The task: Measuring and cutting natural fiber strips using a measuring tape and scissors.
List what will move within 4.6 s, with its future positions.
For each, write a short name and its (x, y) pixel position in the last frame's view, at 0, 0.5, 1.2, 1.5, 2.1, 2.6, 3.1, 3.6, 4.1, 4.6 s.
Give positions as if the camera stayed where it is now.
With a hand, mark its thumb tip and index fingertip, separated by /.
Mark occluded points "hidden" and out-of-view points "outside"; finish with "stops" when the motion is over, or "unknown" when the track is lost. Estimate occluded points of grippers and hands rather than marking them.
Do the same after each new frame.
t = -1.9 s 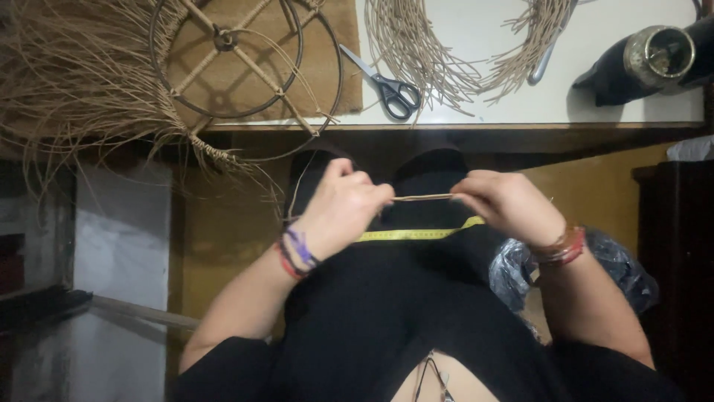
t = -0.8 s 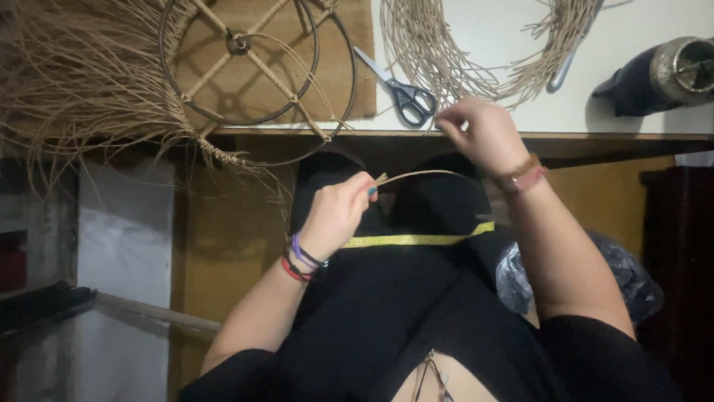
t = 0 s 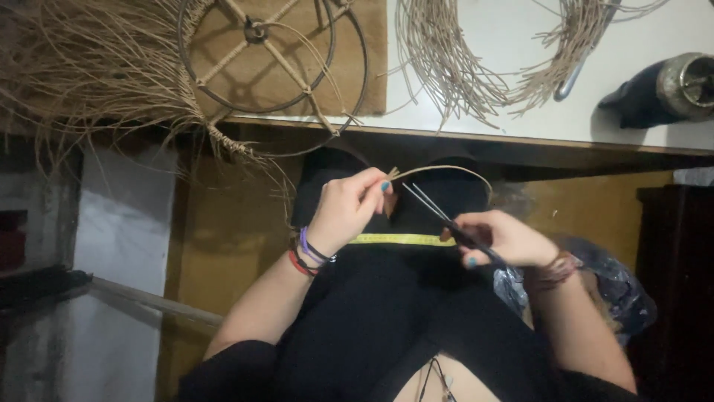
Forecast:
black-handled scissors: (455, 228) (448, 225) (429, 99) (421, 99) stops
small bundle of tan fiber strips: (374, 186) (404, 217) (395, 204) (390, 196) (417, 189) (432, 190) (400, 195) (388, 259) (425, 215) (398, 208)
left hand: (384, 183)/(389, 193) (418, 215)/(420, 221) (403, 208)/(408, 220) (395, 201)/(402, 214) (423, 182)/(440, 181) (436, 188)/(449, 185) (334, 133)/(342, 133) (308, 161)/(296, 130) (395, 220)/(398, 217) (315, 207)/(312, 205)
right hand: (455, 262)/(451, 242) (436, 253)/(435, 230) (436, 132)/(443, 97) (428, 131)/(421, 143) (448, 196)/(427, 205) (431, 200)/(415, 203) (453, 217)/(449, 232) (465, 239)/(466, 240) (483, 224)/(487, 225) (518, 213)/(518, 220)

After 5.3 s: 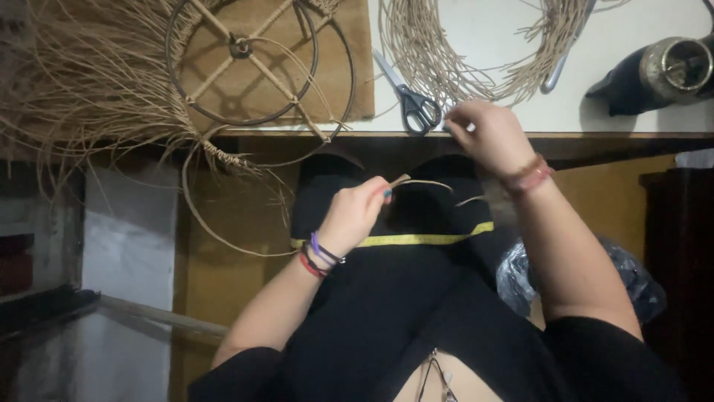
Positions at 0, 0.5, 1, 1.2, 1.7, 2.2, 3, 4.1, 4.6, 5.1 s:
black-handled scissors: (409, 98) (413, 100) (453, 228) (450, 229) (443, 224) (400, 89) (407, 95) stops
small bundle of tan fiber strips: (382, 190) (368, 184) (396, 199) (408, 213) (411, 221) (394, 207) (413, 193) (360, 206) (348, 246) (399, 193)
left hand: (385, 195)/(388, 198) (367, 188)/(376, 193) (399, 201)/(401, 196) (415, 213)/(416, 208) (415, 227)/(422, 238) (396, 215)/(405, 227) (420, 175)/(436, 176) (223, 155)/(235, 152) (435, 245)/(437, 229) (306, 192)/(312, 191)
right hand: (447, 127)/(448, 119) (426, 121)/(433, 102) (458, 269)/(439, 248) (439, 265)/(431, 236) (438, 256)/(433, 247) (418, 111)/(419, 92) (424, 198)/(416, 194) (502, 232)/(496, 238) (454, 235)/(442, 225) (528, 206)/(516, 206)

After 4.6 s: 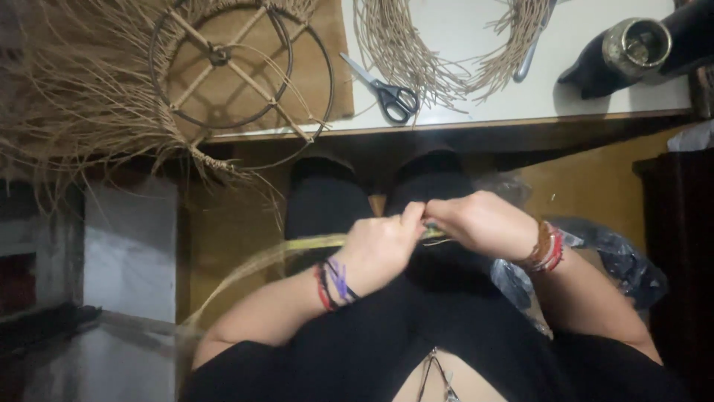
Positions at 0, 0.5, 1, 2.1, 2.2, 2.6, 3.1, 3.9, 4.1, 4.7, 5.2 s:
black-handled scissors: (384, 92) (384, 92) (384, 92) (428, 200) (427, 200) (418, 213) (416, 199) (386, 100) stops
small bundle of tan fiber strips: (335, 240) (383, 188) (408, 206) (360, 187) (374, 197) (385, 209) (381, 199) (360, 176) (378, 186) (394, 173) (362, 187)
left hand: (417, 233)/(418, 217) (293, 192)/(299, 191) (417, 219)/(416, 179) (365, 184)/(369, 200) (377, 194)/(381, 213) (391, 209)/(395, 232) (385, 200)/(405, 195) (360, 165)/(380, 158) (376, 162)/(394, 170) (395, 156)/(410, 166) (247, 140)/(255, 127)
right hand: (438, 223)/(426, 215) (509, 192)/(500, 194) (414, 209)/(421, 205) (433, 232)/(430, 215) (428, 229)/(423, 210) (422, 246)/(415, 224) (412, 229)/(414, 220) (413, 185)/(401, 193) (400, 191)/(392, 190) (394, 193)/(401, 186) (465, 209)/(449, 211)

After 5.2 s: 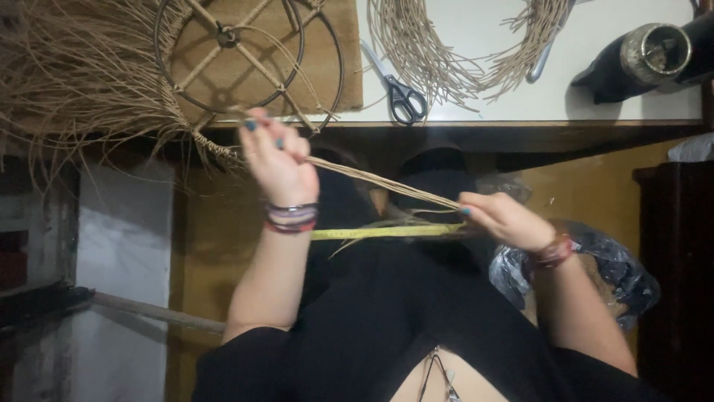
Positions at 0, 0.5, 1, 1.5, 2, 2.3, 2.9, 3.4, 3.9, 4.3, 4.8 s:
black-handled scissors: (397, 89) (397, 89) (397, 89) (397, 89) (396, 83) (404, 92) (428, 200) (429, 197) (388, 88) stops
small bundle of tan fiber strips: (368, 179) (408, 220) (377, 190) (395, 203) (376, 178) (358, 171) (391, 191) (397, 192) (382, 180) (371, 169) (402, 186)
left hand: (253, 124)/(262, 111) (405, 216)/(388, 158) (323, 190)/(327, 191) (358, 215)/(363, 171) (380, 183)/(383, 189) (362, 173)/(367, 178) (398, 190)/(405, 195) (405, 192)/(411, 209) (387, 186)/(394, 199) (376, 156)/(392, 153) (406, 162)/(420, 171)
right hand: (469, 206)/(453, 208) (433, 228)/(446, 224) (500, 207)/(509, 212) (456, 200)/(445, 193) (414, 113)/(414, 96) (413, 114)/(419, 94) (418, 232)/(415, 215) (420, 223)/(419, 221) (403, 109)/(404, 94) (422, 186)/(413, 195) (413, 193)/(412, 203)

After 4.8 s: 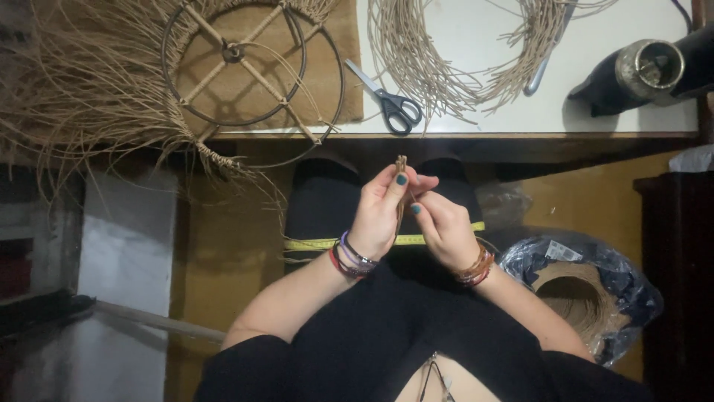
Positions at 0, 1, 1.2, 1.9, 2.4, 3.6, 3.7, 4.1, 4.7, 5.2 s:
black-handled scissors: (387, 103) (387, 103) (387, 103) (387, 103) (389, 99) (435, 207) (436, 206) (428, 204) (394, 99) (394, 99)
small bundle of tan fiber strips: (400, 195) (379, 245) (366, 239) (378, 202) (382, 184) (394, 201) (395, 201) (393, 200) (361, 184) (397, 178)
left hand: (405, 172)/(419, 181) (334, 184)/(296, 142) (434, 246)/(432, 198) (318, 209)/(323, 199) (386, 189)/(388, 197) (399, 203)/(403, 205) (400, 205)/(404, 208) (395, 200)/(416, 197) (364, 181)/(387, 161) (399, 174)/(416, 184)
right hand: (412, 202)/(411, 212) (447, 239)/(460, 239) (427, 233)/(427, 233) (471, 203)/(466, 206) (411, 130)/(414, 118) (426, 236)/(420, 223) (425, 234)/(421, 223) (421, 225)/(430, 226) (405, 147)/(404, 165) (406, 202)/(405, 206)

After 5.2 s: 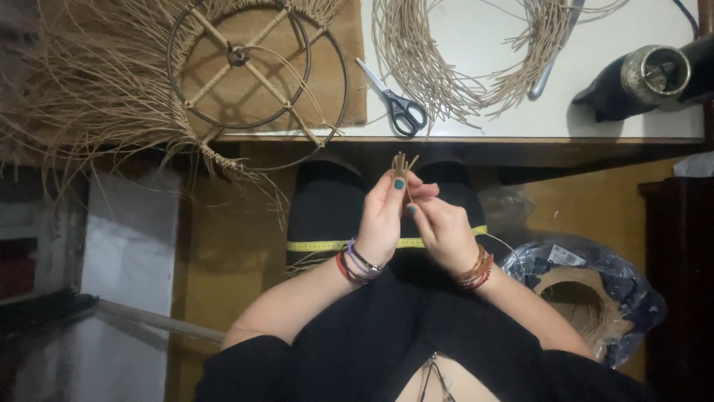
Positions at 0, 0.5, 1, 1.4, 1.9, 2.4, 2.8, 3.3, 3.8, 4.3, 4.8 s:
black-handled scissors: (395, 104) (395, 104) (395, 104) (395, 104) (395, 104) (395, 104) (394, 98) (456, 193) (457, 213) (454, 215) (447, 215)
small bundle of tan fiber strips: (399, 181) (393, 178) (346, 197) (345, 222) (380, 204) (405, 211) (380, 181) (366, 179) (399, 210) (402, 211) (412, 227)
left hand: (401, 177)/(418, 187) (386, 152)/(402, 165) (212, 153)/(216, 148) (420, 228)/(410, 179) (346, 203)/(346, 202) (404, 223)/(405, 174) (379, 187)/(382, 188) (364, 185)/(368, 188) (399, 211)/(400, 215) (403, 216)/(400, 220) (410, 234)/(407, 247)
right hand: (408, 205)/(407, 209) (405, 208)/(401, 213) (480, 229)/(470, 234) (432, 232)/(432, 233) (473, 215)/(469, 216) (425, 212)/(426, 209) (418, 121)/(414, 100) (464, 220)/(452, 195) (446, 247)/(442, 233) (441, 239)/(436, 229) (449, 237)/(439, 239)

